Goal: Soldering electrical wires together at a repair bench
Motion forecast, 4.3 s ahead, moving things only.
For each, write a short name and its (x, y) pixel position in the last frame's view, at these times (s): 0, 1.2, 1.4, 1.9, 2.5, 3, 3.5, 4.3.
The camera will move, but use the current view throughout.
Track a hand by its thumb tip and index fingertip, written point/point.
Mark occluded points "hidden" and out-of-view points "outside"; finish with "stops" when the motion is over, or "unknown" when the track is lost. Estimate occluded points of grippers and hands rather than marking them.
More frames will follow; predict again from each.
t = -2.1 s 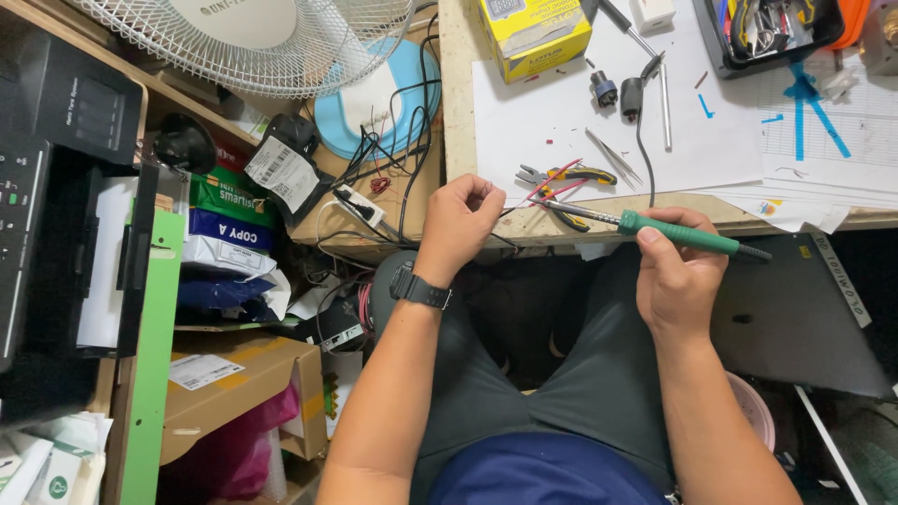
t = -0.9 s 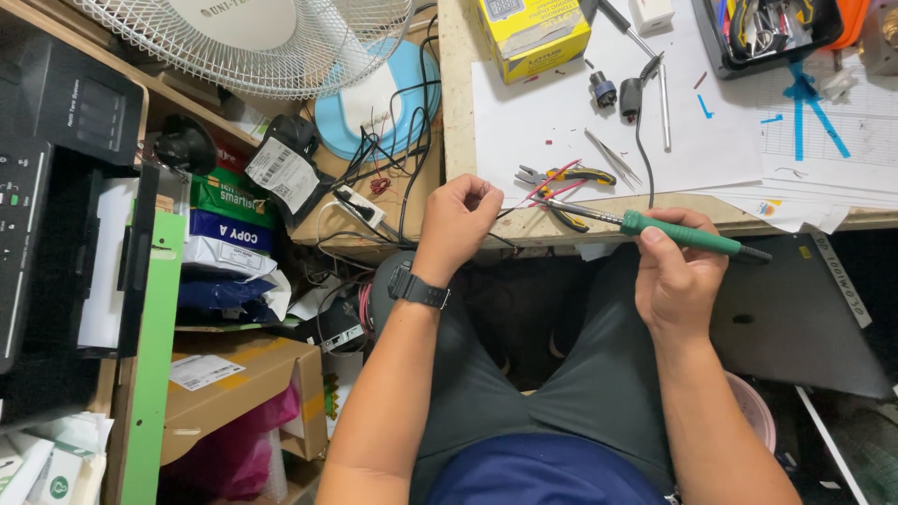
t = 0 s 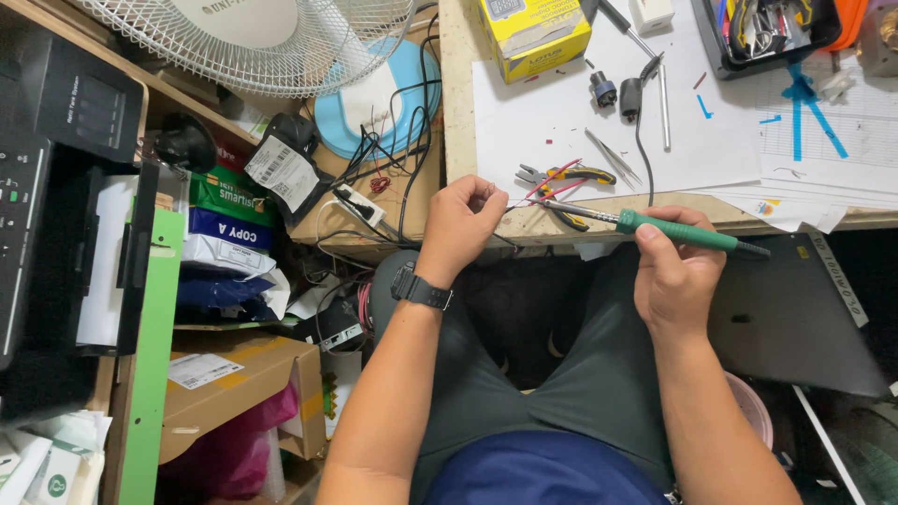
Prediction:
thin silver solder wire: (505, 201) (507, 201) (507, 201) (509, 201) (492, 154) (497, 159) stops
thin black cable: (502, 238) (502, 238) (502, 238) (502, 238) (502, 238) (499, 215) stops
left hand: (503, 196)/(499, 202) (507, 196)/(501, 201) (506, 195)/(501, 201) (509, 196)/(504, 200) (485, 152)/(483, 145) (514, 219)/(511, 198) (510, 213)/(509, 209) (510, 214)/(509, 211)

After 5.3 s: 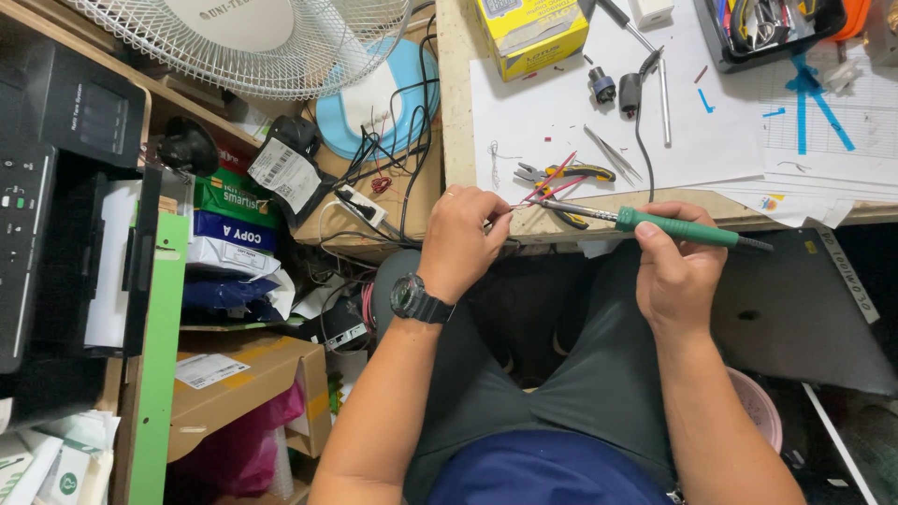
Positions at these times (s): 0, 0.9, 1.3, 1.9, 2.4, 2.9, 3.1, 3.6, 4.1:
green soldering iron: (658, 224) (658, 222) (660, 221) (659, 217) (658, 212) (656, 212) (654, 212) (661, 212) (689, 208)
right hand: (642, 220)/(654, 211) (644, 219)/(655, 208) (647, 218)/(658, 208) (642, 218)/(655, 204) (639, 215)/(656, 198) (634, 215)/(651, 198) (635, 214)/(650, 197) (643, 215)/(657, 199) (675, 211)/(696, 195)

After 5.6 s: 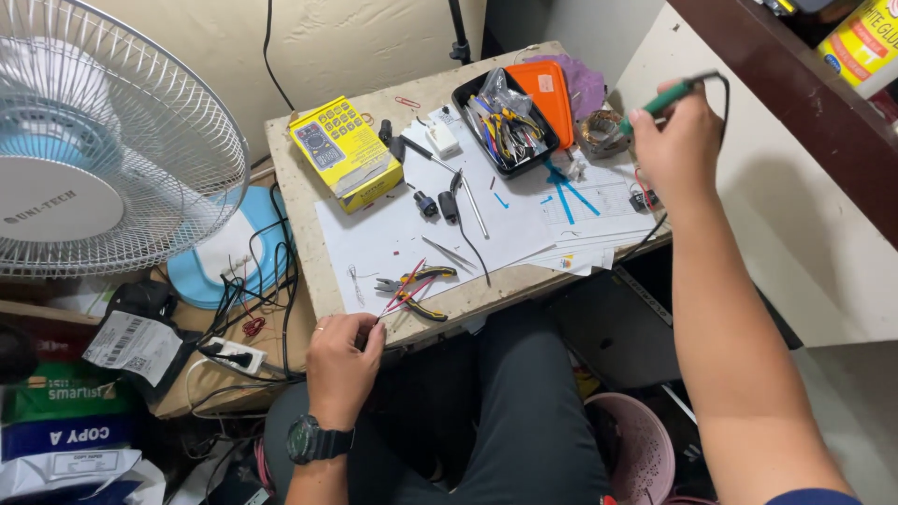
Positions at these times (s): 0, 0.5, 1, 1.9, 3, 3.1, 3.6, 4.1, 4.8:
green soldering iron: (657, 107) (618, 118) stops
red and black wire pair: (407, 292) (407, 292) (399, 293) (370, 295) (383, 294) (383, 294) (392, 299) (392, 310) (417, 296)
thin black cable: (368, 331) (368, 329) (365, 332) (346, 336) (355, 331) (357, 330) (374, 343) stops
left hand: (379, 325)/(376, 327) (383, 323)/(377, 321) (380, 321)/(373, 318) (353, 329)/(361, 328) (366, 325)/(367, 323) (369, 325)/(369, 324) (386, 337)/(385, 333) stops
right hand: (636, 111)/(660, 93) (499, 251)/(497, 232) (424, 289)/(412, 287) (379, 275)/(365, 269) (406, 288)/(406, 287) (408, 287)/(407, 287) (414, 279)/(404, 281) (393, 292)/(396, 293) (442, 295)/(434, 289)

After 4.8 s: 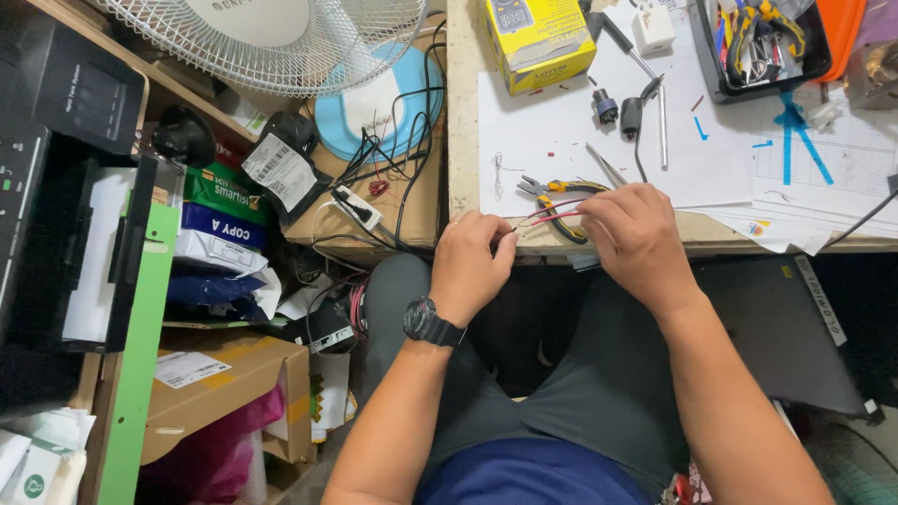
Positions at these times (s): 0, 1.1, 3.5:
red and black wire pair: (557, 212) (595, 163) (591, 182)
thin black cable: (501, 238) (568, 116) (550, 153)
left hand: (513, 237)/(509, 232) (569, 74)/(563, 71) (550, 191)/(553, 183)
right hand: (587, 219)/(582, 210) (585, 187)/(588, 173) outside

